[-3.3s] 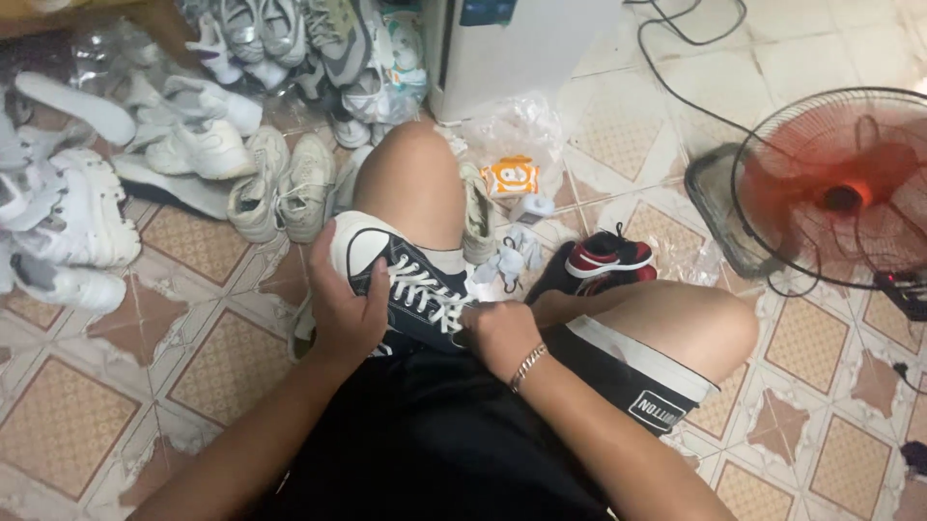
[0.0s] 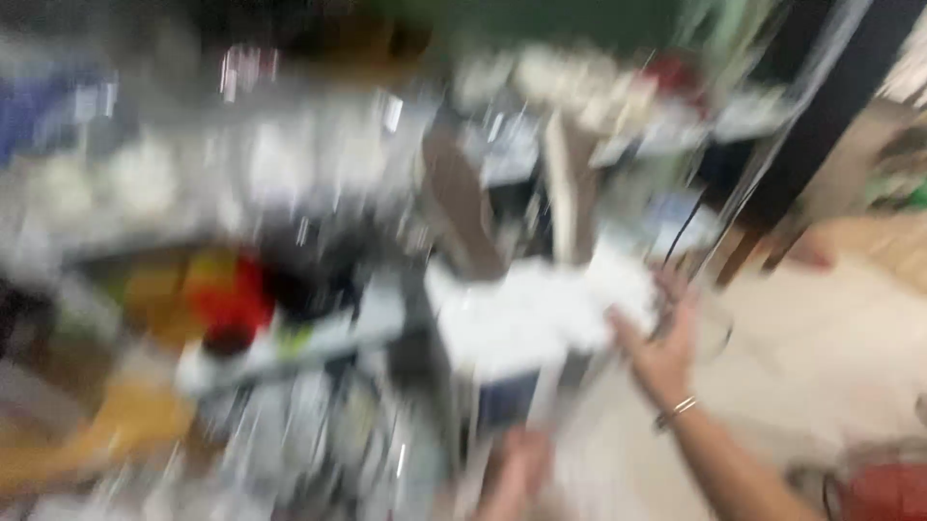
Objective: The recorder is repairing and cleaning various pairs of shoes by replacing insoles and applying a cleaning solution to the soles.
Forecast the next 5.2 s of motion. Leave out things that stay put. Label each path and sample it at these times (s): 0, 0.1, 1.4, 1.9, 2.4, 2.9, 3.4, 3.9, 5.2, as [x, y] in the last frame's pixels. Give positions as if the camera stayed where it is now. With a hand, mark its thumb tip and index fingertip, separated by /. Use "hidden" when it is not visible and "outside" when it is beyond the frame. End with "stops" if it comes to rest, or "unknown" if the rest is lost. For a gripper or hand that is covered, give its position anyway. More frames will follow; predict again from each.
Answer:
cream chunky sneaker with gold logo: hidden hidden outside outside outside outside outside outside [467, 473]
left hand: [538, 438]/[543, 425] [543, 436]/[548, 420] outside outside outside outside outside outside outside/[433, 443]
right hand: [611, 315]/[655, 277] [632, 333]/[675, 295] unknown

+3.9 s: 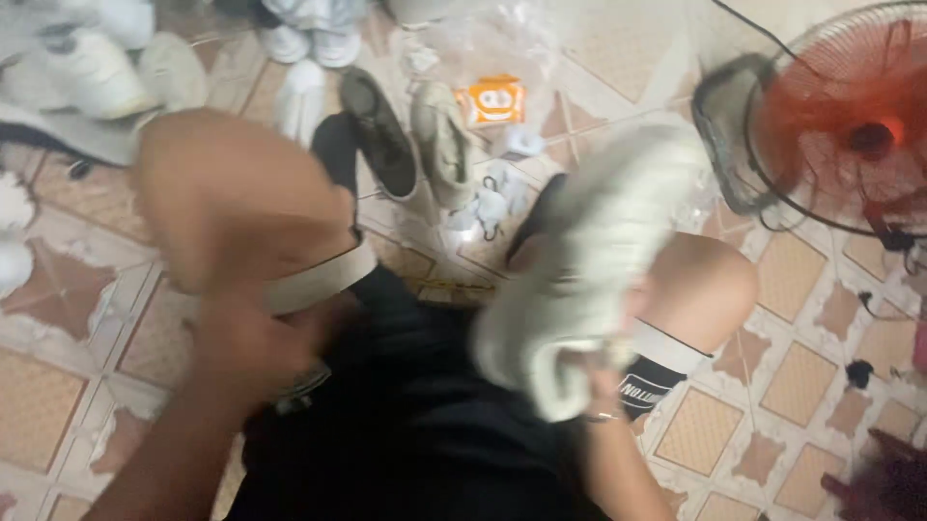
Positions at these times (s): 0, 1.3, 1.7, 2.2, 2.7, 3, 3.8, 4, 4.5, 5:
cream chunky sneaker with gold logo: [587, 268] [422, 24] [474, 36] [461, 48] [413, 216] [375, 256] [334, 255] [320, 258] [298, 257] [276, 317]
left hand: [346, 310]/[321, 223] [405, 54]/outside [425, 70]/outside [412, 113]/[426, 5] [391, 324]/[355, 174] [361, 381]/[289, 258] [295, 375]/[316, 359] [294, 381]/[315, 359] [303, 381]/[337, 320] [470, 325]/[478, 325]
right hand: [533, 376]/[576, 311] [438, 115]/[443, 97] [454, 134]/[462, 110] [593, 208]/[591, 201] [414, 329]/[464, 246] [383, 362]/[390, 298] [407, 310]/[389, 302] [405, 310]/[386, 298] [518, 271]/[474, 271] [796, 336]/[696, 364]

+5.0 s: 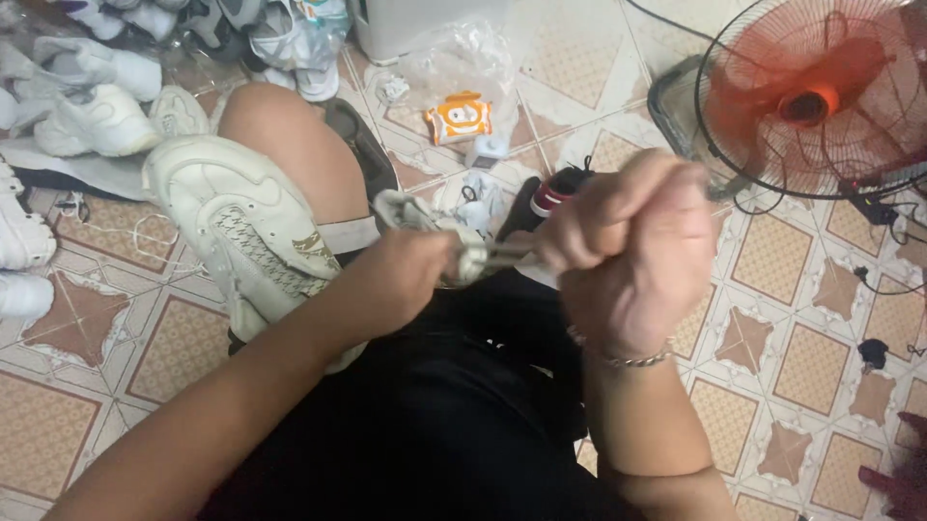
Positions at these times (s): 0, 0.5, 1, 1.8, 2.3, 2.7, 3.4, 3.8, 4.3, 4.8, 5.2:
cream chunky sneaker with gold logo: [420, 224] [421, 234] [473, 173] [517, 257] [848, 269] [779, 192] [431, 249] [427, 264] [414, 262] [416, 267] [410, 309]
white shoelace: [492, 255] [421, 272] [467, 323] [376, 188] hidden hidden hidden hidden [388, 32] [392, 33] [391, 53]
left hand: [449, 265]/[458, 269] [426, 269]/[445, 281] [420, 379]/[452, 370] [181, 127]/[191, 140] unknown
right hand: [688, 179]/[612, 221] [437, 267]/[444, 221] [506, 262]/[529, 191] [608, 284]/[618, 242] [901, 360]/[911, 339] [856, 274]/[875, 239] [468, 248]/[465, 237] [461, 250]/[467, 241] [416, 240]/[421, 232] [393, 233]/[390, 221] [409, 261]/[400, 248]

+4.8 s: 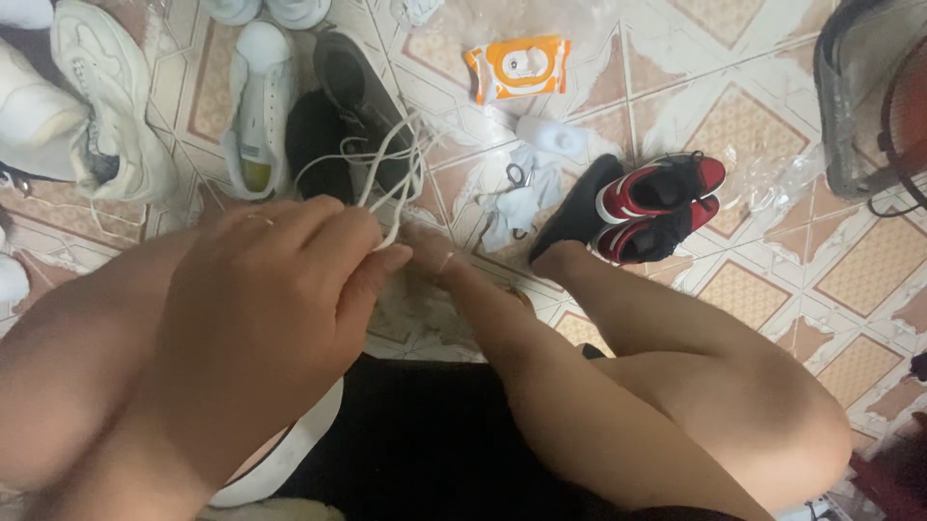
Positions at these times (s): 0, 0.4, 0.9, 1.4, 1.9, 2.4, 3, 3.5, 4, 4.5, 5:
cream chunky sneaker with gold logo: [420, 301] [410, 330] [410, 330] [410, 330] hidden hidden hidden hidden hidden hidden hidden
white shoelace: [388, 171] [382, 187] [440, 189] [452, 221] hidden hidden hidden hidden hidden hidden hidden
white plastic bottle with blue label: [552, 137] [552, 137] [552, 137] [516, 167] [560, 290] [528, 338] [463, 336] [440, 336] [433, 361] [533, 366] [499, 245]
small white cotton wad: hidden hidden hidden hidden hidden hidden [621, 354] [601, 337] [592, 335] hidden hidden
left hand: [396, 252]/[360, 265] [391, 275]/[373, 263] [463, 286]/[452, 240] [496, 346]/[496, 307] [544, 392]/[557, 285] [564, 415]/[520, 383] [491, 391]/[549, 397] [476, 387]/[558, 394] [480, 389]/[562, 397] [539, 372]/[520, 342] [492, 401]/[492, 270]
right hand: [395, 262]/[393, 239] [414, 275]/[405, 254] [456, 233]/[458, 230] [533, 183]/[539, 168] [566, 382]/[557, 378] [689, 403]/[708, 351] [621, 374]/[641, 331] [599, 360]/[617, 319] [596, 359]/[610, 318] [638, 383]/[658, 356] [478, 269]/[518, 224]

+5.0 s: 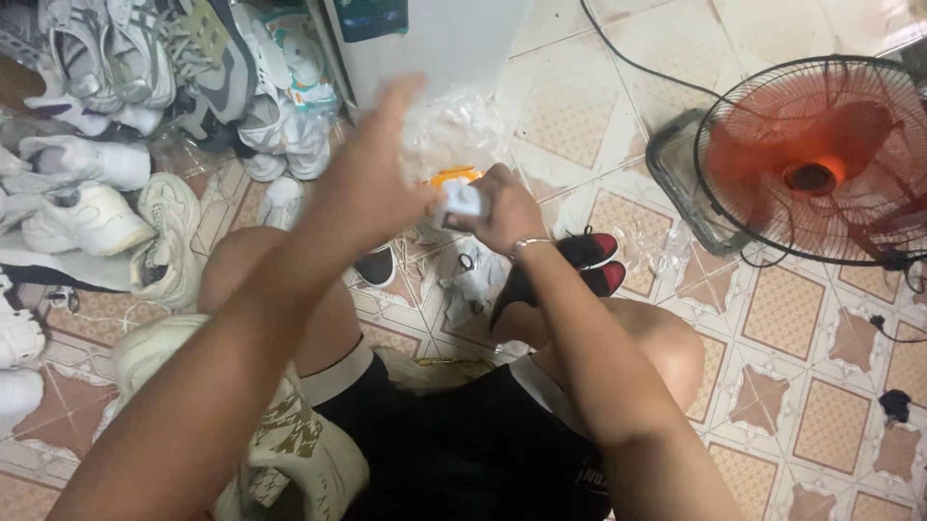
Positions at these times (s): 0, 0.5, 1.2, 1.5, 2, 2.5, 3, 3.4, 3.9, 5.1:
cream chunky sneaker with gold logo: [253, 427] [212, 382] [457, 482] outside outside outside outside outside outside [446, 438]
white plastic bottle with blue label: [461, 200] [449, 203] [465, 272] stops
small white cotton wad: hidden hidden [557, 222] [645, 371] [581, 500] [557, 510] [608, 470] [597, 468] outside [641, 360]
left hand: [445, 193]/[422, 88] [207, 351]/[170, 291] [486, 397]/[458, 309] outside/[564, 436] outside/[546, 468] outside/[558, 469] outside/[564, 474] outside/[557, 470] [553, 513]/[569, 455] [439, 321]/[472, 286]
right hand: [451, 224]/[472, 191] [448, 220]/[463, 199] [563, 236]/[558, 204] [643, 398]/[674, 353] [586, 507]/[608, 509] [588, 518]/[598, 512] [624, 483]/[626, 466] [615, 471]/[622, 462] [600, 520]/outside [648, 368]/[640, 358]

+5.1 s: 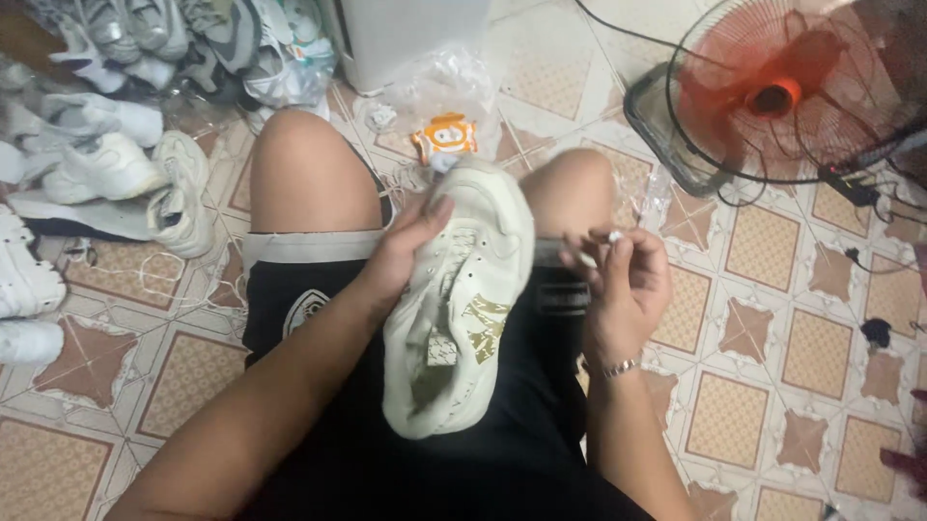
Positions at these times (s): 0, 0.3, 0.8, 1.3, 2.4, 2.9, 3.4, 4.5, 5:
cream chunky sneaker with gold logo: [456, 304] [478, 345] [458, 290] [446, 288] [460, 248] [456, 246] [455, 245] [455, 248] [456, 253]
small white cotton wad: [616, 236] [598, 188] [587, 212] [574, 215] [507, 254] [474, 264] [467, 264] [471, 259] [473, 268]
left hand: [446, 201]/[470, 182] [465, 282]/[490, 313] [417, 305]/[473, 241] [458, 309]/[441, 306] [427, 281]/[482, 251] [462, 313]/[488, 264] [453, 323]/[489, 245] [455, 332]/[487, 256] [452, 334]/[495, 258]
right hand: [621, 240]/[615, 236] [610, 198]/[593, 197] [595, 213]/[582, 214] [583, 218]/[577, 217] [514, 259]/[521, 250] [479, 269]/[487, 260] [467, 270]/[469, 265] [466, 281]/[466, 276] [466, 288]/[469, 282]

